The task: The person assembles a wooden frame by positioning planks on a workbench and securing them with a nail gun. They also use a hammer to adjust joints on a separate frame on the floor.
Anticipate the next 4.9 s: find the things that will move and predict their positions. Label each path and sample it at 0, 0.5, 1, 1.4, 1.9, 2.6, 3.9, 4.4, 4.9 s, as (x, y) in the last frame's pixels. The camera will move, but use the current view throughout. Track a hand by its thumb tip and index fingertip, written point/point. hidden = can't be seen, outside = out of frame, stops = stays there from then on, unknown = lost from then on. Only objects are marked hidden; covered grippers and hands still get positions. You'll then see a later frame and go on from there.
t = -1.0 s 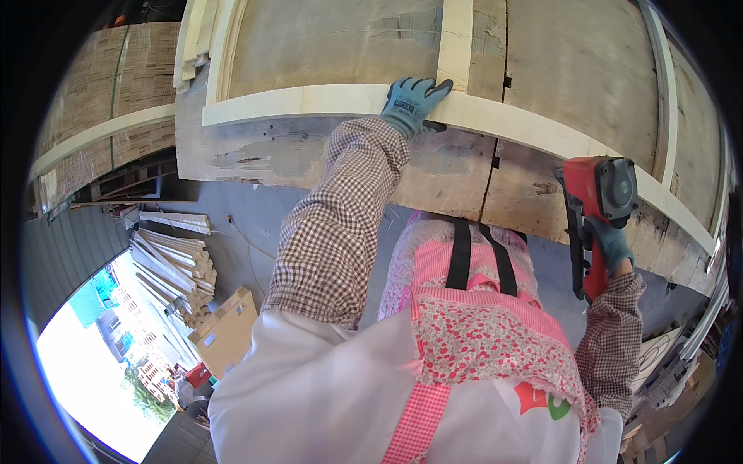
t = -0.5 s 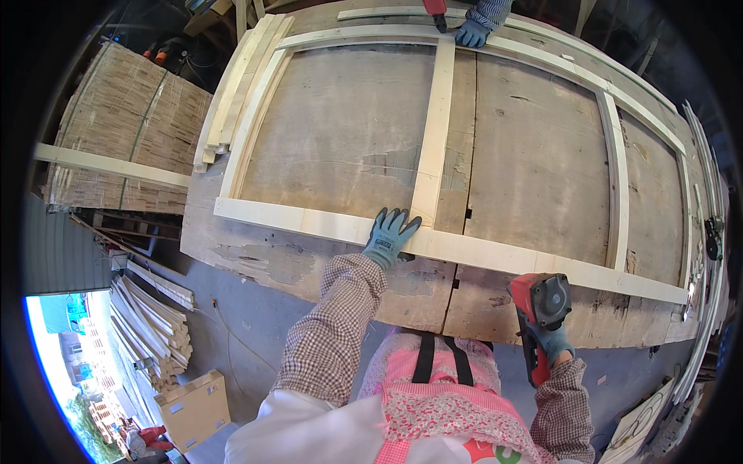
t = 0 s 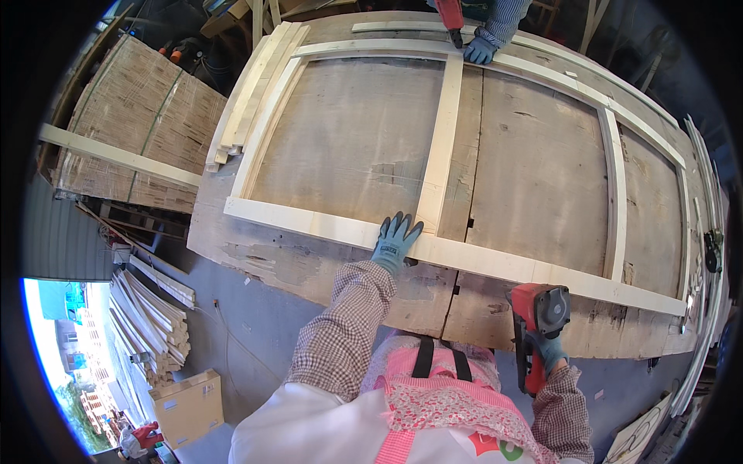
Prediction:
red pneumatic nail gun: (536, 321) (501, 257) (475, 252) (466, 242) (462, 229) (460, 233) (686, 333) (682, 310) hidden
long pale wooden frame with crossbars: (522, 153) (522, 153) (522, 153) (522, 153) (522, 153) (522, 153) (522, 153) (522, 153) (553, 176)
left hand: (412, 259)/(419, 222) (417, 259)/(415, 222) (374, 299)/(361, 273) (382, 405)/(369, 401) (381, 398)/(375, 395) (373, 386)/(370, 383) (476, 370)/(472, 366) (462, 420)/(448, 416) (498, 407)/(482, 402)
right hand: (527, 330)/(530, 329) (501, 277)/(502, 285) (477, 271)/(479, 278) (468, 261)/(473, 269) (467, 248)/(472, 253) (465, 255)/(468, 259) (678, 349)/(684, 344) (678, 325)/(685, 320) (683, 285)/(691, 275)

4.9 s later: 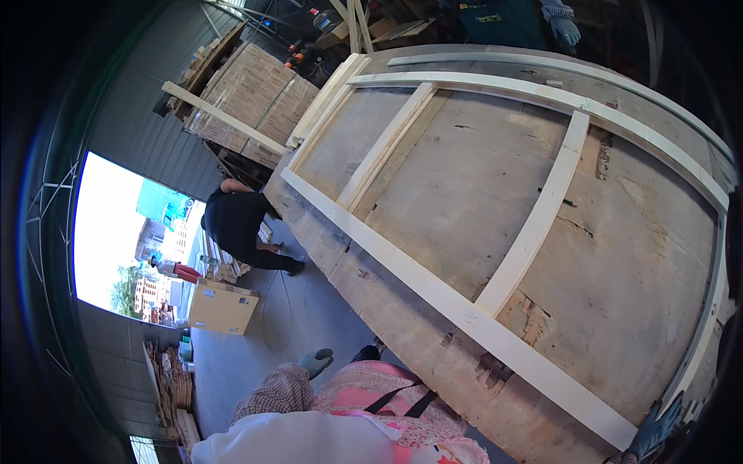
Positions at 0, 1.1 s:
long pale wooden frame with crossbars: (459, 180) (374, 175)
left hand: (332, 361)/(330, 352) (302, 206)/(322, 201)
right hand: (665, 405)/(684, 393) (487, 411)/(509, 368)

